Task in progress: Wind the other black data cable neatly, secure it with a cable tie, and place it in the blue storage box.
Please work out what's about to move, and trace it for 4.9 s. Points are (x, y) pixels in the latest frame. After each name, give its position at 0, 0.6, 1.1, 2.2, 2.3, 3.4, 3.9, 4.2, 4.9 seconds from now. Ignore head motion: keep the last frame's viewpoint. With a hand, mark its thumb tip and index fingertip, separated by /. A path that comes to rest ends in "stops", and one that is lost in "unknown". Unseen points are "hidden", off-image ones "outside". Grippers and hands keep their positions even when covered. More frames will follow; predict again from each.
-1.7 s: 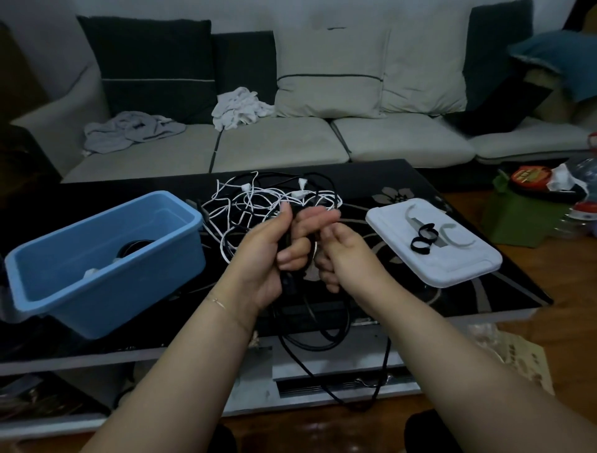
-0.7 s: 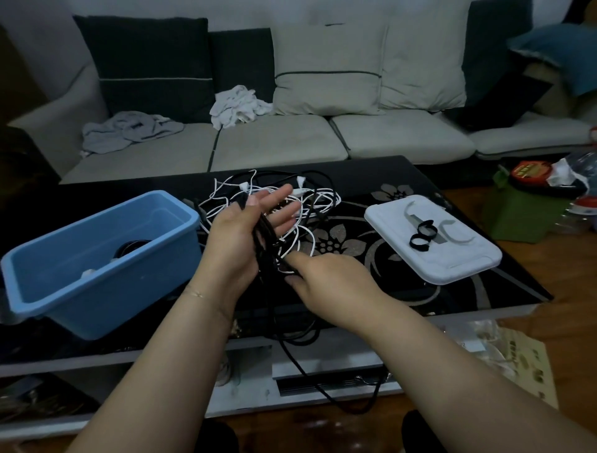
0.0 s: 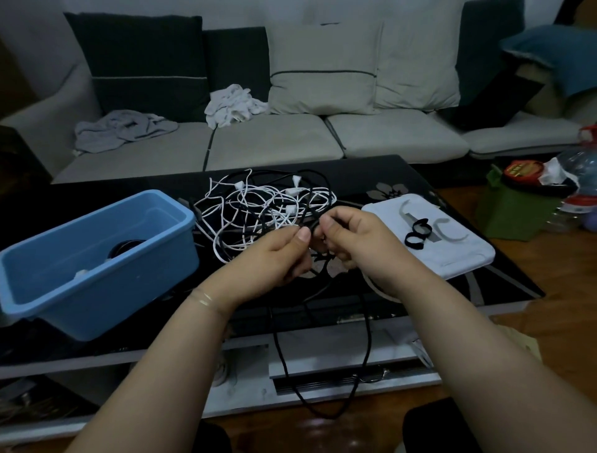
black data cable: (313, 245) (284, 257) (260, 255) (318, 265) (320, 259) (262, 240) (258, 233) (295, 261) (299, 244)
left hand: (312, 225)/(310, 259) (273, 197)/(311, 207) (246, 189)/(268, 191) (316, 237)/(315, 271) (316, 234)/(317, 268) (239, 190)/(268, 189) (261, 197)/(271, 203) (299, 229)/(289, 260) (287, 212)/(290, 244)
right hand: (319, 218)/(319, 236) (303, 220)/(298, 236) (265, 272)/(270, 284) (310, 229)/(325, 250) (312, 220)/(328, 245) (281, 272)/(279, 271) (261, 273)/(263, 261) (278, 265)/(302, 264) (307, 218)/(311, 238)

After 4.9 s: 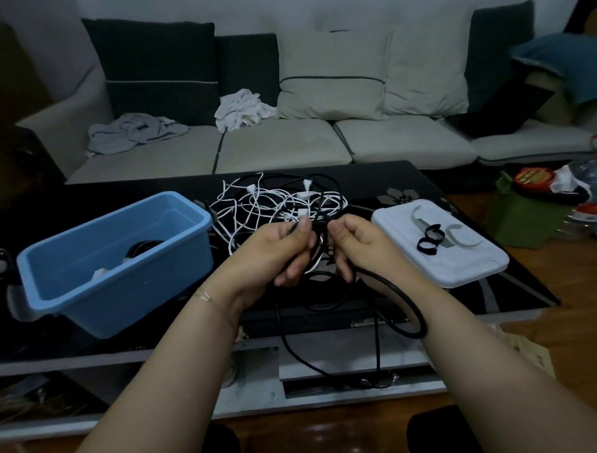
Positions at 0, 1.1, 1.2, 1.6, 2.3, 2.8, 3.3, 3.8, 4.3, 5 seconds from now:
black data cable: (319, 248) (284, 244) (281, 244) (284, 221) (312, 257) (302, 266) (311, 244) (309, 245) (278, 239) (310, 240)
left hand: (310, 215)/(311, 247) (266, 195)/(286, 192) (267, 195)/(287, 193) (306, 213)/(304, 208) (343, 267)/(305, 270) (311, 277)/(300, 276) (326, 245)/(316, 257) (323, 244)/(342, 233) (288, 216)/(305, 196) (346, 256)/(309, 254)
right hand: (327, 222)/(330, 242) (298, 273)/(296, 268) (293, 278)/(291, 261) (291, 286)/(287, 273) (323, 283)/(332, 288) (328, 290)/(331, 296) (330, 236)/(337, 257) (328, 249)/(308, 244) (298, 288)/(294, 284) (309, 302)/(313, 301)

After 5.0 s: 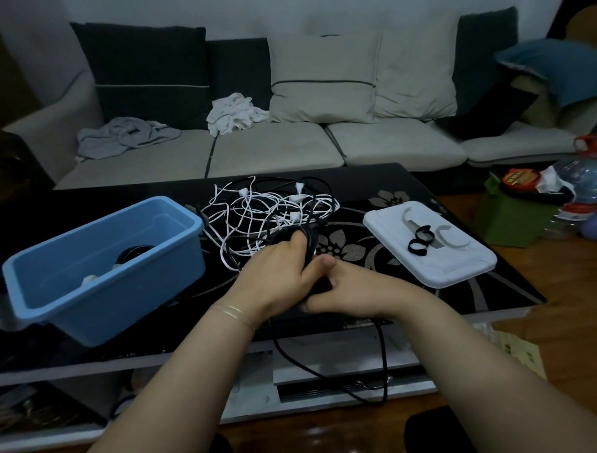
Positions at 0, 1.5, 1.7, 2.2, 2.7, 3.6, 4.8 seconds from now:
black data cable: (300, 243) (294, 245) (269, 242) (258, 243) (273, 219) (325, 254) (263, 242)
left hand: (336, 259)/(300, 257) (286, 208)/(313, 231) (268, 208)/(288, 205) (255, 197)/(276, 195) (299, 219)/(289, 221) (327, 232)/(321, 268) (240, 193)/(263, 194)
right hand: (300, 305)/(304, 304) (317, 234)/(324, 273) (292, 244)/(293, 277) (278, 274)/(285, 284) (277, 275)/(282, 265) (314, 228)/(331, 241) (290, 274)/(283, 282)

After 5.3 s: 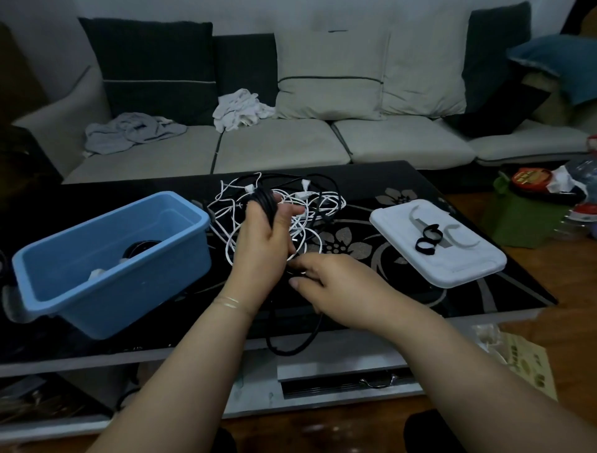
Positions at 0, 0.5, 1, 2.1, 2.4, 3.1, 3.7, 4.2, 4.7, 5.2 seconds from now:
black data cable: (269, 215) (327, 239) (325, 237) (252, 228) (292, 219) (313, 243) (310, 240) (277, 250) (282, 264) (304, 270)
left hand: (289, 200)/(291, 203) (332, 219)/(324, 259) (303, 199)/(326, 245) (229, 184)/(261, 185) (311, 218)/(297, 237) (299, 218)/(315, 265) (275, 191)/(314, 228) (262, 191)/(288, 213) (299, 230)/(307, 254) (318, 244)/(334, 263)
right hand: (288, 276)/(280, 266) (334, 219)/(331, 217) (339, 208)/(336, 228) (274, 287)/(264, 278) (297, 275)/(290, 267) (341, 224)/(345, 223) (327, 228)/(315, 233) (301, 285)/(297, 276) (284, 290)/(287, 278) (282, 287)/(298, 256)

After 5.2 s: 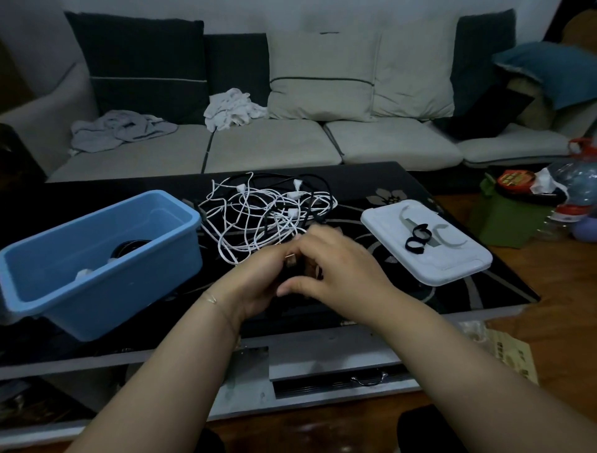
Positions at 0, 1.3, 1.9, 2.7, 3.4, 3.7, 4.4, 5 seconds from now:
black data cable: (297, 268) (348, 235) (339, 230) (306, 234) (309, 242) (313, 243) (313, 235) (310, 234)
light grey cable tie: (403, 214) (403, 214) (400, 197) (396, 173) (308, 196) (309, 216) (297, 215) (305, 226)
left hand: (310, 243)/(326, 261) (345, 219)/(351, 221) (322, 211)/(329, 227) (293, 212)/(298, 226) (304, 217)/(307, 229) (307, 226)/(313, 230) (308, 204)/(319, 244) (294, 206)/(310, 231)
right hand: (275, 285)/(291, 254) (336, 202)/(348, 218) (371, 173)/(372, 192) (403, 181)/(399, 180) (317, 207)/(317, 216) (312, 223)/(315, 237) (305, 217)/(315, 241) (315, 232)/(331, 230)

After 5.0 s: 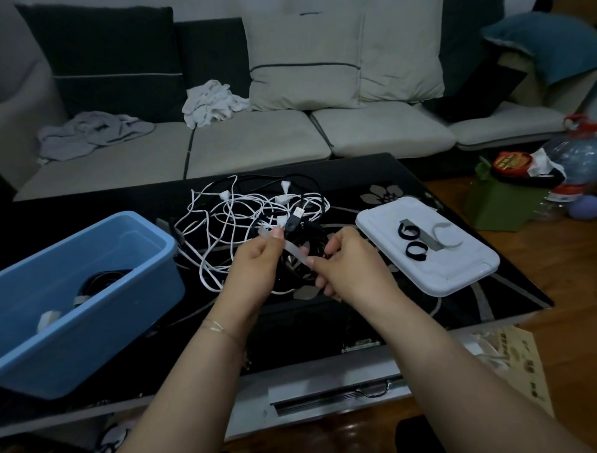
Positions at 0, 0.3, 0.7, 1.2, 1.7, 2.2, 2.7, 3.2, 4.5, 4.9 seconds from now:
black data cable: (300, 257) (302, 266) (317, 283) (346, 293) (361, 297) (344, 288) (345, 292) (346, 293) (341, 282) (339, 284)
light grey cable tie: (294, 250) (297, 254) (325, 227) (341, 293) (352, 298) (324, 259) (322, 244) (329, 245) (340, 249) (335, 249)
left hand: (280, 226)/(301, 252) (291, 236)/(307, 261) (321, 263)/(325, 276) (337, 292)/(342, 285) (349, 293)/(350, 281) (335, 272)/(330, 272) (335, 273)/(331, 273) (338, 273)/(329, 270) (350, 279)/(333, 258) (337, 274)/(323, 259)
right hand: (307, 254)/(324, 251) (306, 259)/(322, 255) (339, 219)/(332, 235) (313, 258)/(346, 283) (322, 273)/(320, 277) (310, 253)/(312, 259) (308, 256)/(312, 255) (320, 251)/(325, 257) (337, 229)/(338, 237) (331, 232)/(333, 241)

